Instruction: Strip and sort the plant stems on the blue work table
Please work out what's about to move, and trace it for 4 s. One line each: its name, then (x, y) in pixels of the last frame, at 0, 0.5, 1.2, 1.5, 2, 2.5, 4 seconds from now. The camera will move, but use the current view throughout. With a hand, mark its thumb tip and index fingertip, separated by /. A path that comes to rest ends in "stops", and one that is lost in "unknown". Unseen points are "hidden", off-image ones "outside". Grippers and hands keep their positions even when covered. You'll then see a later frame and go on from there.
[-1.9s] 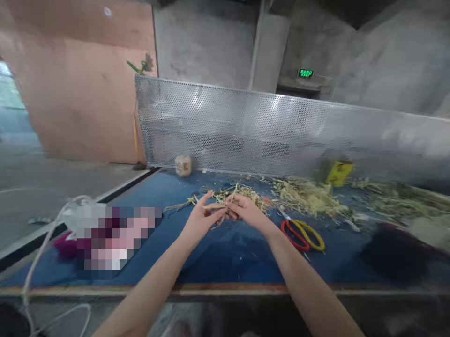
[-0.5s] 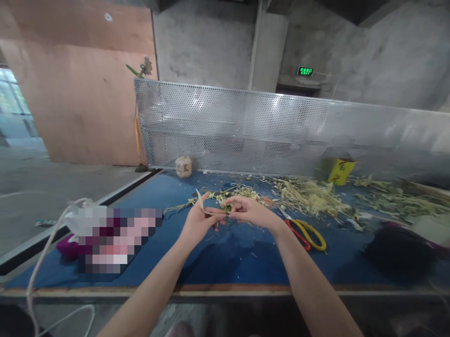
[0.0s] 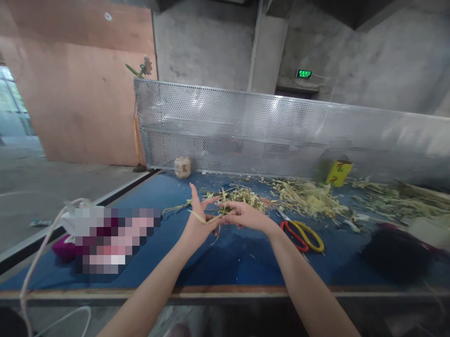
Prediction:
thin pale green plant stem: (218, 219) (219, 211) (220, 212) (219, 212) (223, 207) (229, 207) (216, 209)
left hand: (226, 216)/(189, 185) (224, 218)/(198, 192) (219, 209)/(204, 187) (216, 205)/(202, 185) (224, 213)/(194, 187) (221, 210)/(212, 197) (215, 208)/(205, 196)
right hand: (223, 217)/(216, 206) (221, 214)/(222, 213) (222, 209)/(223, 214) (223, 207)/(224, 211) (221, 207)/(218, 198) (235, 198)/(231, 182) (218, 214)/(214, 216)

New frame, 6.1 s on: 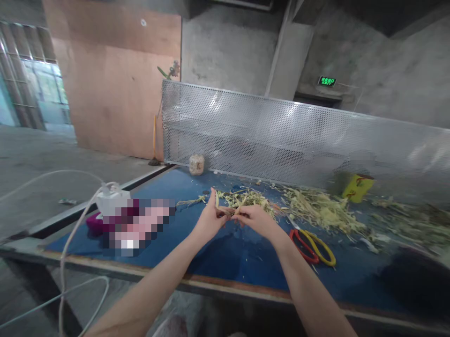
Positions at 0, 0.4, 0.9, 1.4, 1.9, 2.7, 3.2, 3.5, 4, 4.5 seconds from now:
thin pale green plant stem: (231, 213) (235, 213) (233, 209) (230, 212) (238, 213) (240, 207) (236, 216) stops
left hand: (233, 215)/(211, 189) (236, 217)/(216, 188) (236, 211)/(214, 190) (233, 215)/(210, 189) (237, 215)/(215, 188) (238, 219)/(220, 190) (241, 216)/(224, 193) (240, 217)/(226, 198) stops
right hand: (233, 216)/(235, 224) (234, 212)/(243, 223) (235, 208)/(235, 206) (232, 214)/(230, 206) (235, 211)/(235, 213) (238, 203)/(235, 205) (240, 209)/(243, 216) (244, 213)/(251, 219) (239, 215)/(246, 219) (237, 219)/(243, 222)

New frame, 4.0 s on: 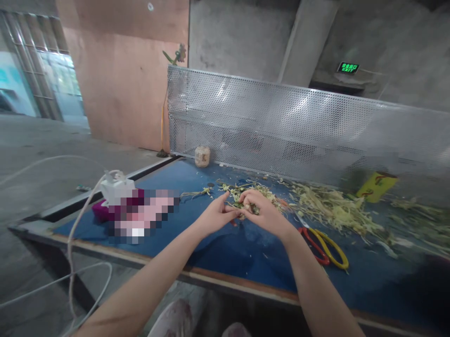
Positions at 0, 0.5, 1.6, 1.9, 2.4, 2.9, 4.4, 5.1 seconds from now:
thin pale green plant stem: (242, 211) (241, 212) (233, 208) (231, 198) (231, 198) (225, 197) (236, 204) (234, 207)
left hand: (244, 213)/(230, 190) (240, 212)/(231, 191) (237, 206)/(229, 193) (230, 195)/(218, 188) (227, 193)/(216, 187) (220, 189)/(207, 182) (233, 198)/(208, 177) (238, 203)/(217, 178)
right hand: (244, 210)/(252, 214) (241, 213)/(248, 217) (236, 208)/(229, 202) (239, 205)/(243, 206) (233, 213)/(233, 223) (244, 219)/(249, 230) (234, 209)/(240, 213) (242, 198)/(248, 208)

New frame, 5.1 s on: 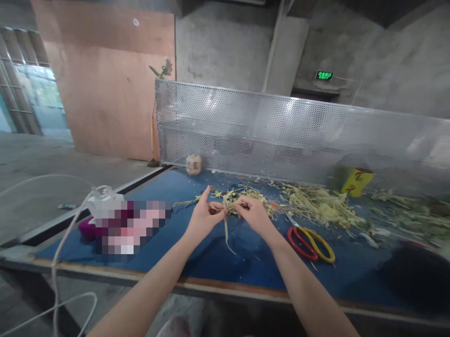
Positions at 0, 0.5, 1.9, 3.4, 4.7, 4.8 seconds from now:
left hand: (229, 209)/(209, 186) (227, 204)/(210, 185) (226, 204)/(208, 182) (232, 207)/(218, 191) (231, 206)/(212, 188) (230, 205)/(212, 189)
right hand: (233, 204)/(240, 213) (226, 211)/(225, 209) (225, 211)/(224, 216) (235, 200)/(234, 201) (231, 201)/(223, 203) (231, 202)/(222, 203)

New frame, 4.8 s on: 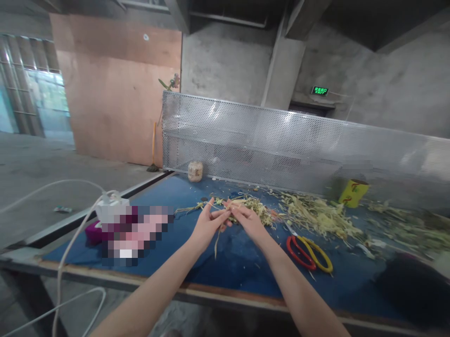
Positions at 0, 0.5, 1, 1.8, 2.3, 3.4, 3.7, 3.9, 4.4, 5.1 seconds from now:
thin pale green plant stem: (222, 225) (233, 213) (234, 215) (231, 212) (228, 211) (227, 217) (230, 216) (230, 215) (228, 213) (229, 220)
left hand: (232, 212)/(214, 196) (233, 213)/(216, 195) (238, 220)/(226, 202) (231, 217)/(217, 196) (228, 213)/(212, 194) (227, 220)/(211, 192) (229, 218)/(212, 191) (229, 217)/(212, 190) (230, 216)/(210, 195) (225, 224)/(225, 198)
right hand: (232, 209)/(224, 210) (237, 208)/(235, 211) (234, 209)/(233, 210) (231, 214)/(228, 213) (231, 211)/(232, 217) (231, 219)/(230, 220) (232, 212)/(236, 214) (231, 212)/(238, 209) (230, 213)/(236, 207) (228, 220)/(226, 221)

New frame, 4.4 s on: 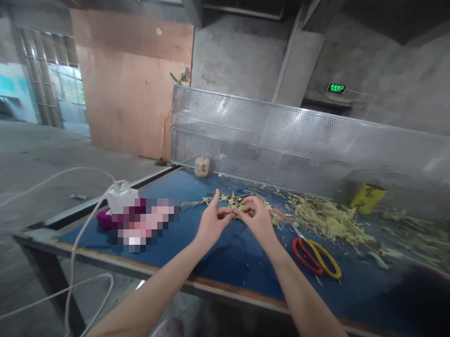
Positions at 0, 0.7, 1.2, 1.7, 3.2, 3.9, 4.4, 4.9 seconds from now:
thin pale green plant stem: (233, 210) (235, 216) (235, 214) (237, 211) (238, 212) (237, 218) (237, 212) (241, 215)
left hand: (235, 213)/(217, 190) (230, 221)/(231, 195) (236, 217)/(228, 195) (237, 210)/(227, 195) (239, 214)/(233, 197) (239, 214)/(236, 197) (237, 210)/(216, 187) (241, 220)/(228, 190)
right hand: (236, 209)/(243, 204) (233, 216)/(231, 217) (237, 212)/(238, 203) (240, 210)/(239, 213) (242, 217)/(243, 221) (237, 218)/(238, 202) (231, 218)/(231, 216) (243, 205)/(242, 207)

